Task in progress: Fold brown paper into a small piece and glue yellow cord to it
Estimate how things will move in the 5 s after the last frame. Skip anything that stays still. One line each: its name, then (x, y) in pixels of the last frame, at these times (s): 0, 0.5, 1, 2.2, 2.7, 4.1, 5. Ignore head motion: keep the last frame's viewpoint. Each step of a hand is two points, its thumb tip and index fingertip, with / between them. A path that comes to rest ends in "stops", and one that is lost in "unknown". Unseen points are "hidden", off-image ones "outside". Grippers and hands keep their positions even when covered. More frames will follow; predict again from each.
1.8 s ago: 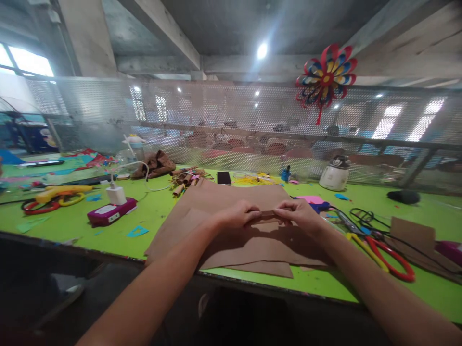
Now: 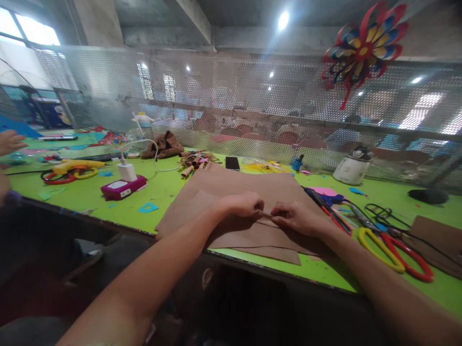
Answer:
folded brown paper strip: (266, 215) (273, 215) (272, 219) (271, 220) (271, 217) (278, 205) (281, 199)
left hand: (229, 217)/(228, 218) (239, 219)/(235, 220) (230, 217)/(229, 220) (231, 219)/(230, 220) (231, 218)/(230, 220) (248, 206)/(244, 214) (244, 203)/(238, 213)
right hand: (243, 219)/(240, 221) (242, 219)/(240, 222) (245, 219)/(248, 223) (252, 225)/(255, 229) (254, 219)/(257, 223) (252, 200)/(253, 208) (258, 194)/(259, 202)

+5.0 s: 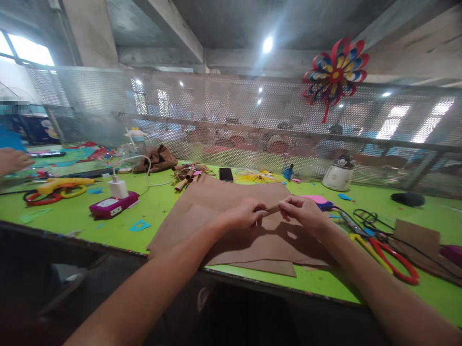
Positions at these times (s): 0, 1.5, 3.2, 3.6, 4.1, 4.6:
folded brown paper strip: (271, 210) (274, 217) (265, 209) (264, 194) (255, 179) (249, 173)
scissors with yellow and red handles: (371, 247) (371, 247) (371, 247) (371, 247) (385, 247) (377, 241)
left hand: (237, 215)/(232, 225) (244, 219)/(242, 227) (235, 201)/(232, 201) (230, 197)/(229, 192) (219, 184)/(222, 178) (214, 177)/(215, 173)
right hand: (249, 205)/(252, 213) (245, 209)/(245, 215) (260, 190)/(256, 194) (326, 232)/(327, 236) (346, 247)/(337, 245) (321, 241)/(323, 219)

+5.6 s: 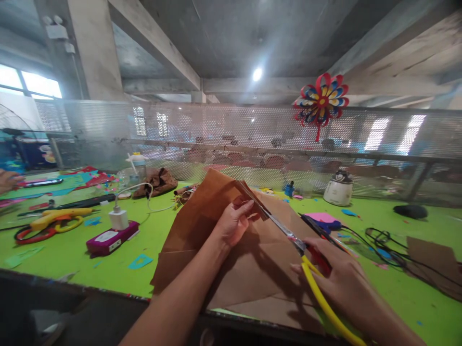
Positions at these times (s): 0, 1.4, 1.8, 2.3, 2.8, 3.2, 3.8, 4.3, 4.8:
folded brown paper strip: (253, 200) (255, 202) (255, 202) (257, 204) (257, 204) (257, 204) (258, 206) (259, 209) (260, 209)
left hand: (221, 204)/(221, 200) (224, 206)/(225, 202) (224, 207)/(226, 202) (227, 210)/(228, 204) (228, 211)/(228, 203) (229, 212)/(229, 204) (229, 211)/(228, 201) (231, 216)/(230, 204) (232, 217)/(231, 203)
right hand: (270, 265)/(269, 245) (270, 267)/(268, 247) (267, 266)/(266, 246) (266, 266)/(265, 250) (267, 266)/(267, 248) (264, 268)/(265, 254) (265, 267)/(263, 255) stops

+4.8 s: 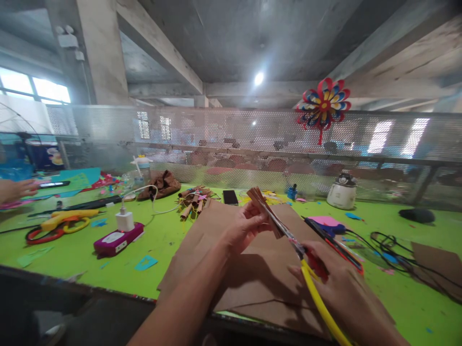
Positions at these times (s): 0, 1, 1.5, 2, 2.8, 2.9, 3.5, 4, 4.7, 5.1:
folded brown paper strip: (265, 211) (268, 213) (267, 213) (266, 212) (269, 215) (270, 216) (269, 216) (272, 219) stops
scissors with yellow and red handles: (304, 258) (304, 258) (305, 258) (304, 255) (302, 255) (302, 255) (301, 256) (300, 256) (297, 254) (296, 252)
left hand: (238, 219)/(236, 205) (239, 219)/(237, 207) (239, 220)/(237, 208) (237, 218)/(236, 206) (240, 221)/(238, 206) (241, 221)/(238, 207) (241, 222)/(239, 205) (243, 225)/(242, 210) stops
right hand: (268, 268)/(269, 254) (266, 266)/(267, 254) (267, 267)/(268, 254) (266, 264)/(267, 254) (263, 265)/(265, 253) (262, 265)/(264, 252) (265, 266)/(263, 253) (259, 262)/(260, 249) (256, 260)/(256, 249) (253, 257)/(257, 246)

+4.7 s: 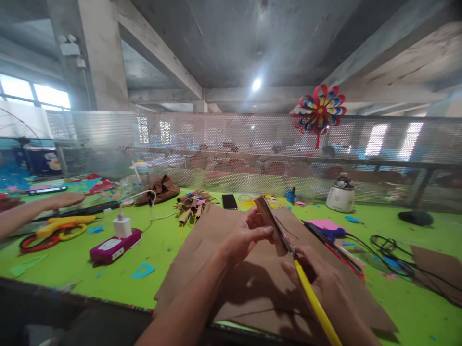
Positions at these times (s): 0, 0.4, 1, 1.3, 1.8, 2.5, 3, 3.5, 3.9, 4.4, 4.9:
folded brown paper strip: (271, 225) (272, 225) (273, 225) (272, 225) (268, 223) (272, 223) (265, 216) (260, 225) (256, 229) (257, 231) (254, 232)
scissors with yellow and red handles: (296, 259) (295, 257) (295, 256) (296, 257) (309, 244) (390, 274) (393, 278) stops
left hand: (242, 232)/(242, 215) (243, 232)/(243, 216) (243, 232)/(243, 216) (242, 232)/(243, 216) (236, 228)/(237, 215) (237, 227)/(240, 219) (237, 221)/(234, 214) (234, 217)/(235, 218) (228, 216)/(228, 220) (225, 216)/(228, 221) (218, 215)/(221, 218)
right hand: (255, 266)/(256, 254) (253, 263)/(256, 251) (253, 261)/(255, 250) (254, 261)/(256, 250) (269, 248)/(272, 243) (349, 264)/(352, 262) (244, 236)/(244, 247) (232, 236)/(232, 253) (225, 245)/(229, 261) (227, 242)/(227, 254) (226, 246)/(228, 258)

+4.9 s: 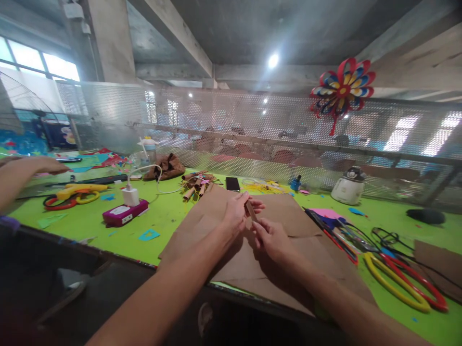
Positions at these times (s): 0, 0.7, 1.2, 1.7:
folded brown paper strip: (252, 214) (262, 206) (272, 206) (274, 215)
left hand: (217, 195)/(220, 199) (235, 202)/(236, 205) (240, 218)/(242, 214) (247, 219)/(246, 222)
right hand: (222, 224)/(223, 235) (229, 219)/(227, 223) (251, 202)/(252, 196) (251, 207)/(250, 205)

